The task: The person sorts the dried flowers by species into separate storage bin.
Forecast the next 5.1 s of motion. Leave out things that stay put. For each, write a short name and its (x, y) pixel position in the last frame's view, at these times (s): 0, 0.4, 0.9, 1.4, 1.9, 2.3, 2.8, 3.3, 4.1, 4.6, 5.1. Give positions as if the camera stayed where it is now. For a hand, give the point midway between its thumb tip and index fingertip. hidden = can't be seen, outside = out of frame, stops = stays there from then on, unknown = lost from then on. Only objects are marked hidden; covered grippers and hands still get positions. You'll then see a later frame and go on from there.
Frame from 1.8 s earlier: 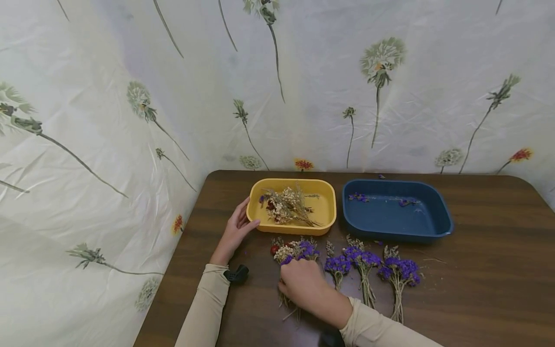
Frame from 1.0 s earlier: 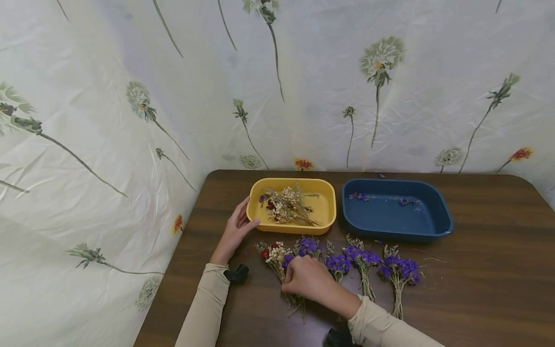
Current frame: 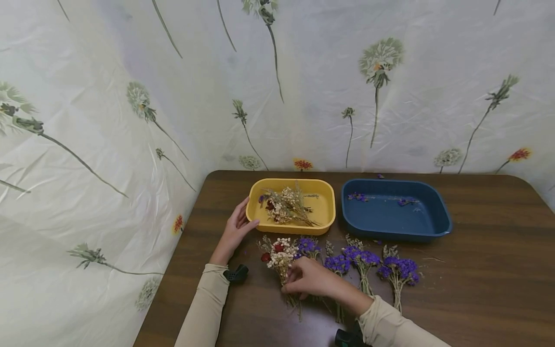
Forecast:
white and red dried flower bunch: (282, 262) (278, 262) (281, 255) (285, 243) (296, 217) (295, 206) stops
right hand: (295, 283) (294, 286) (295, 277) (302, 256) (314, 230) (316, 215) (312, 206) (312, 211) (314, 208) (344, 193) (416, 193)

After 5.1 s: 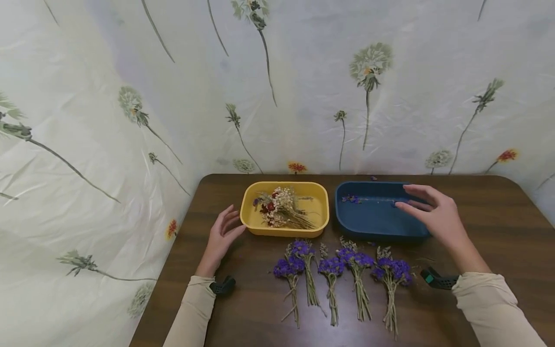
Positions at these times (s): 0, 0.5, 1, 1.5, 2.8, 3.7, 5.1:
purple dried flower bunch: (291, 278) (291, 278) (291, 278) (285, 273) (281, 263) (282, 261) (292, 255)
left hand: (252, 214) (273, 249) (294, 288) (292, 281) (290, 269) (291, 267) (300, 260)
right hand: (407, 194) (436, 208) (434, 213) (434, 213) stops

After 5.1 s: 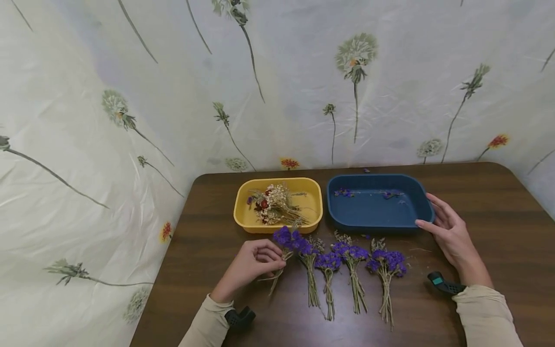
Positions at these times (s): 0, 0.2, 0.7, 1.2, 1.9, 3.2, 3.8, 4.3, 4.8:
purple dried flower bunch: (286, 252) (291, 247) (308, 232) (327, 213) (348, 199) (363, 205) stops
left hand: (294, 256) (301, 250) (317, 236) (334, 217) (353, 203) (369, 205) (370, 203) (362, 199) (344, 211)

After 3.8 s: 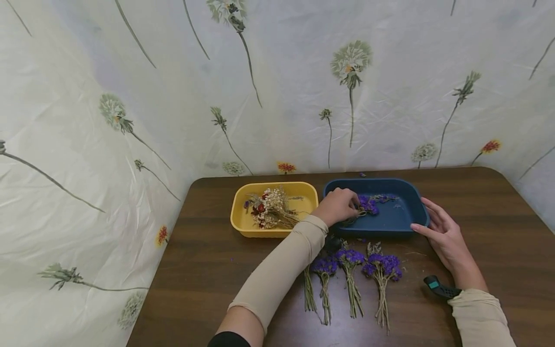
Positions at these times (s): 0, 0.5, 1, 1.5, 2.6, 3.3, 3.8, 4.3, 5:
purple dried flower bunch: (308, 274) (308, 274) (308, 274) (308, 274) (300, 263) (296, 262) (297, 262) (294, 258) (298, 254)
left hand: (367, 207) (358, 203) (341, 215) (321, 241) (309, 272) (302, 269) (302, 269) (301, 265) (304, 260)

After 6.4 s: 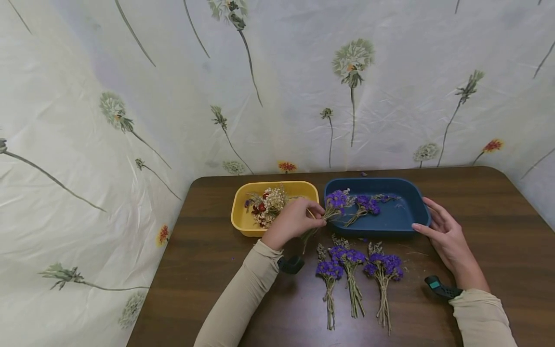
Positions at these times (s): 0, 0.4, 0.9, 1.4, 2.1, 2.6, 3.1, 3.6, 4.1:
purple dried flower bunch: (329, 213) (339, 204) (354, 196) (365, 196) (374, 212) (375, 220) stops
left hand: (334, 217) (344, 209) (358, 200) (367, 199) (375, 217) (374, 216) (366, 211) (350, 228) (339, 260)

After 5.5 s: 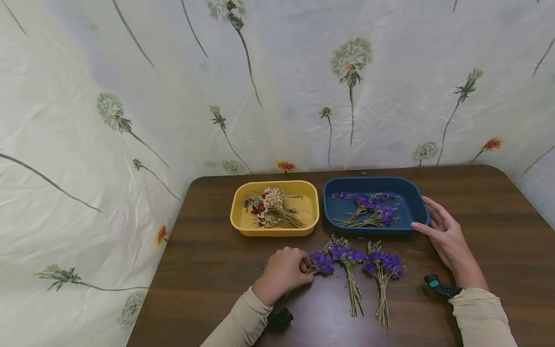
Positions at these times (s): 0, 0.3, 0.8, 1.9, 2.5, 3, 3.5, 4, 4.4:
purple dried flower bunch: (312, 269) (311, 269) (311, 266) (310, 256) (314, 256) (315, 254) (317, 245) (326, 226) (339, 214)
left hand: (320, 269) (318, 271) (316, 267) (316, 258) (320, 258) (320, 257) (324, 248) (333, 230) (344, 218)

